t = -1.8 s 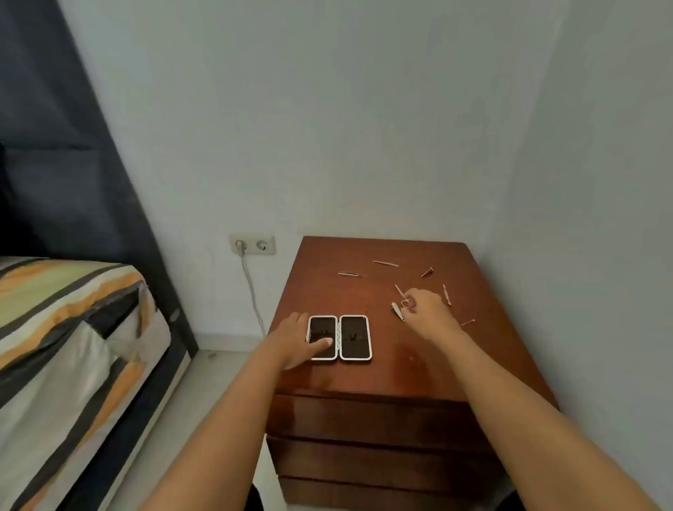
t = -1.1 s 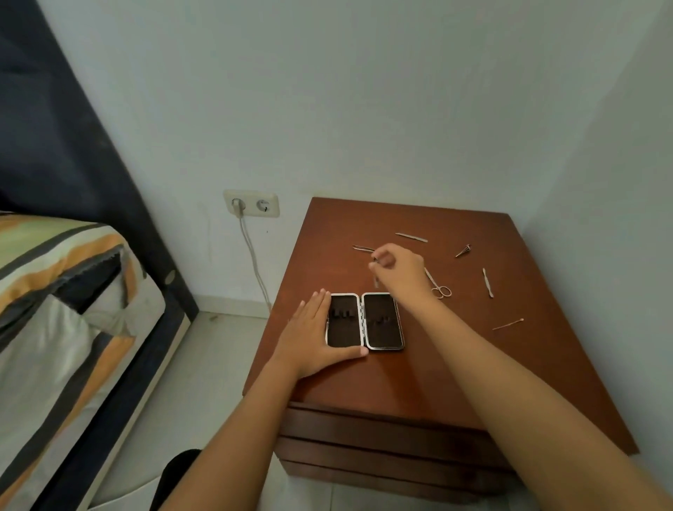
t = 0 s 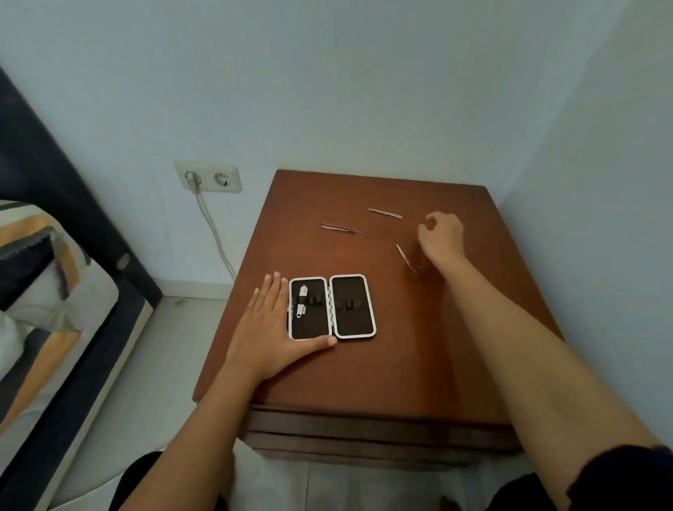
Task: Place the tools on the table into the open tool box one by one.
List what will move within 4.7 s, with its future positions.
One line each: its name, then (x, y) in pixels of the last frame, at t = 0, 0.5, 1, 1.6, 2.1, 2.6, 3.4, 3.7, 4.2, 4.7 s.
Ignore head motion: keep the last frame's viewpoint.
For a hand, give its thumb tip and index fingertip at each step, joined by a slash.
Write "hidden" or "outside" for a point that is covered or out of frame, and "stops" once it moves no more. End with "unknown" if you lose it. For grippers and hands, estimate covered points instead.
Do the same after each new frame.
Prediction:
silver nail clipper: hidden (423, 229) (316, 280) (320, 298) stops
small scissors: (407, 260) (407, 260) (407, 260) (403, 265) (400, 269) (319, 313) (313, 314) stops
metal tweezers: (340, 229) (340, 229) (340, 229) (340, 229) (340, 229) (340, 229) (340, 229) (340, 229) (337, 240) (364, 252)
left hand: (335, 338)/(285, 269) (334, 334)/(286, 267) (333, 335)/(291, 268) (332, 337)/(295, 272) (329, 338)/(295, 275) (310, 330)/(293, 284) (301, 333)/(294, 292) (304, 339)/(294, 290) (311, 336)/(295, 289) (312, 340)/(297, 290)
right hand: (424, 226)/(425, 220) (427, 231)/(420, 226) (312, 265)/(313, 263) (396, 265)/(392, 265) (414, 272)/(416, 287) (333, 325)/(346, 339) (322, 333)/(316, 325) (345, 267)/(337, 258) (345, 241)/(338, 237) (364, 262)/(357, 254)

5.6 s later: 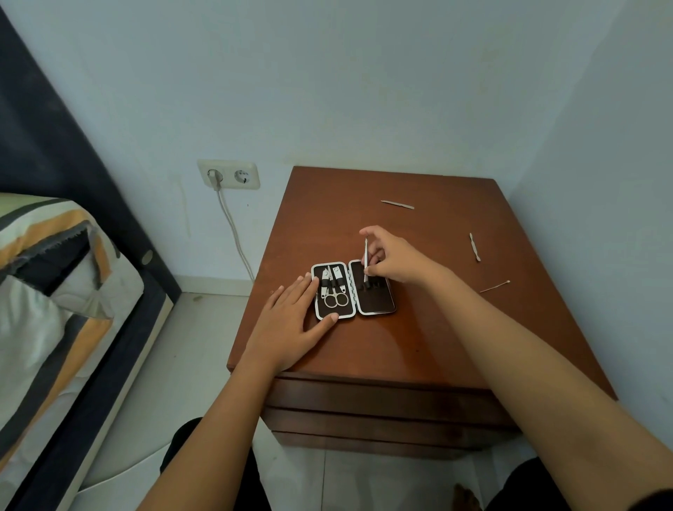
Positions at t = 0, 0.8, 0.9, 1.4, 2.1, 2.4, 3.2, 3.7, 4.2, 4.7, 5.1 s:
metal tweezers: (366, 262) (369, 276) (369, 278) (371, 288) stops
flat metal nail file: (397, 204) (397, 204) (397, 204) (397, 204) (395, 211) (400, 246) (414, 284) (369, 297) (366, 298) (362, 293) (361, 290)
left hand: (335, 315)/(318, 272) (335, 315)/(318, 272) (336, 316)/(318, 272) (350, 315)/(316, 268) stops
right hand: (367, 273)/(358, 236) (362, 286)/(359, 258) (364, 289)/(360, 261) (386, 270)/(388, 243) (385, 225)/(399, 210) (408, 260)/(408, 244) (423, 284)/(424, 289) (377, 302)/(371, 299) (371, 316)/(370, 304) (368, 319)/(365, 296) (369, 325)/(366, 301)

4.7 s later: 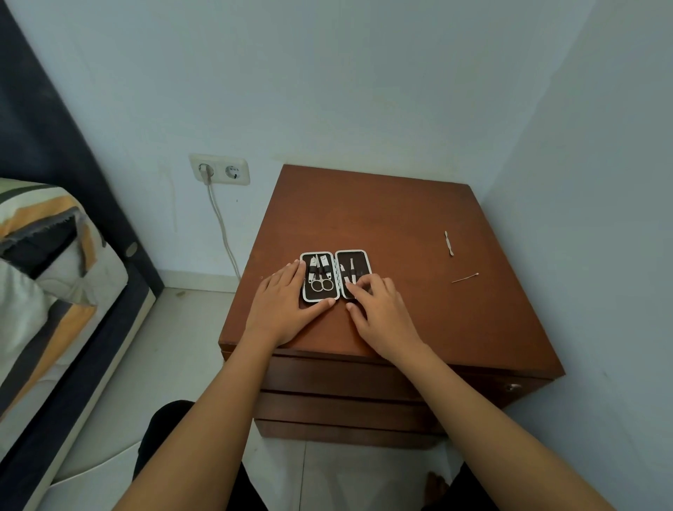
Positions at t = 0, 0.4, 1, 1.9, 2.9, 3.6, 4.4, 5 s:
metal cuticle pusher: (449, 243) (449, 243) (449, 243) (421, 246) (399, 284) (369, 288) stops
right hand: (350, 302)/(349, 282) (351, 308)/(349, 287) (353, 309)/(353, 284) (391, 267)/(416, 249) (416, 287)/(413, 292) (383, 299)/(380, 303) (377, 294)/(376, 297) (375, 289)/(375, 290)

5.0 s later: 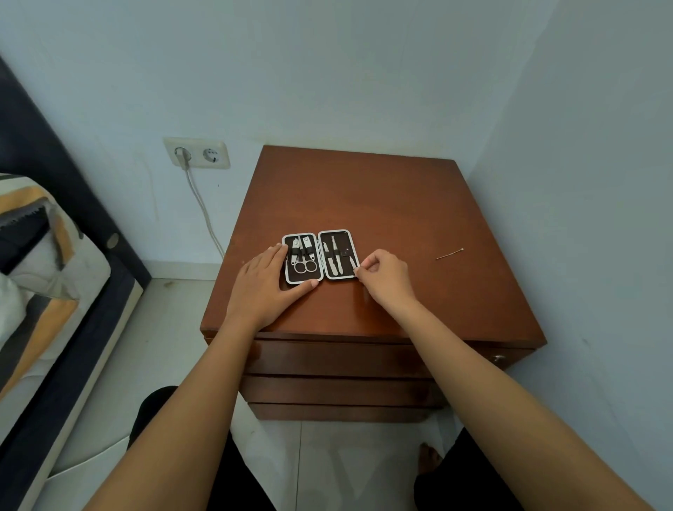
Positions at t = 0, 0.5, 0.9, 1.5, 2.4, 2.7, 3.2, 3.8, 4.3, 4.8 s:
metal cuticle pusher: (352, 262) (348, 252) (353, 248) stops
thin metal ear pick: (450, 254) (450, 254) (450, 254) (403, 248) (381, 252) (351, 262) (346, 262) (349, 259) (346, 261) (344, 248)
right hand: (359, 268)/(360, 270) (345, 274)/(351, 254) (398, 261)/(410, 240) (389, 275)/(400, 251) (390, 257)/(389, 265) (359, 269)/(354, 269) (356, 266)/(348, 265) (352, 276)/(351, 262) (352, 283)/(349, 268) (342, 275)/(345, 254)

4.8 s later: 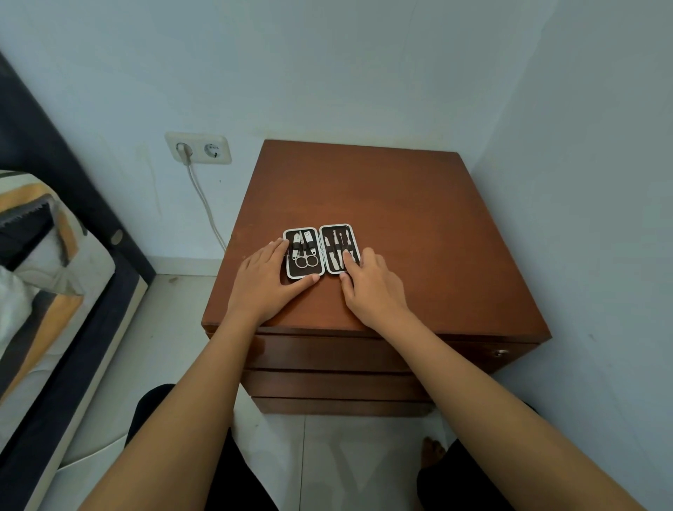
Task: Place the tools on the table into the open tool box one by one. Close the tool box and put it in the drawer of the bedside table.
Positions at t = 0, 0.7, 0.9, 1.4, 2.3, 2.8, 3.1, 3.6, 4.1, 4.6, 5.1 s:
checkered manicure case: (322, 251) (324, 249) (341, 252) (353, 262) (357, 258) (358, 260) (358, 260) (358, 260) (358, 260) (358, 260) (353, 270)
wooden drawer: (366, 354) (366, 354) (366, 354) (366, 354) (366, 354) (366, 354) (369, 361) (378, 440) (376, 485) (382, 477) (382, 477)
left hand: (316, 273)/(286, 235) (318, 274)/(291, 227) (330, 284)/(306, 238) (330, 269)/(325, 264) (335, 261)/(326, 242) (212, 306)/(203, 302) (216, 326)/(214, 316) (190, 422)/(175, 398) (198, 429)/(182, 401) (302, 282)/(274, 252) (299, 282)/(276, 251)
right hand: (343, 269)/(346, 248) (362, 253)/(368, 259) (389, 242)/(388, 239) (383, 251)/(381, 250) (371, 264)/(369, 255) (543, 331)/(554, 328) (533, 350)/(533, 342) (575, 441)/(570, 425) (580, 463)/(585, 441) (399, 292)/(411, 253) (334, 283)/(345, 243)

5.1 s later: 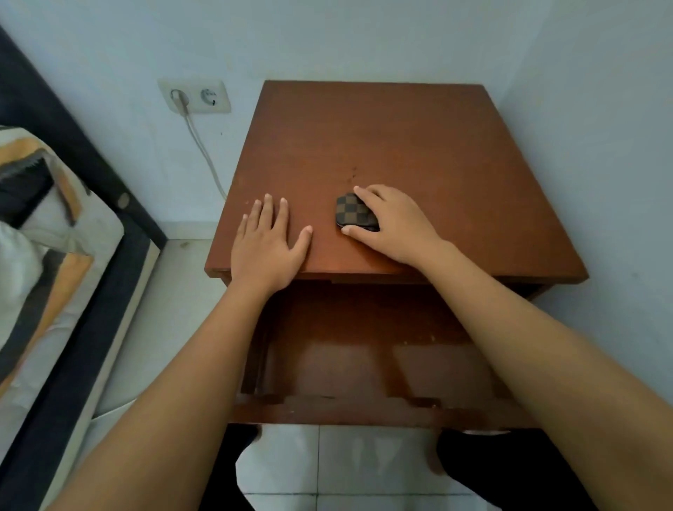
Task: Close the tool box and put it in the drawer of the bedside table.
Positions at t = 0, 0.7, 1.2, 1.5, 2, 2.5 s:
checkered manicure case: (365, 212) (375, 342) (384, 360) (396, 378) hidden hidden
wooden drawer: (394, 414) (394, 414) (394, 414) (401, 426) (392, 332) (388, 303)
left hand: (306, 226)/(281, 195) (307, 225)/(280, 196) (319, 271)/(298, 239) (381, 436)/(372, 339) (371, 323)/(341, 257) (347, 292)/(335, 259)
right hand: (344, 225)/(356, 183) (363, 361)/(347, 317) (376, 363)/(377, 321) (401, 442)/(399, 344) (394, 327)/(416, 259) (397, 295)/(409, 260)

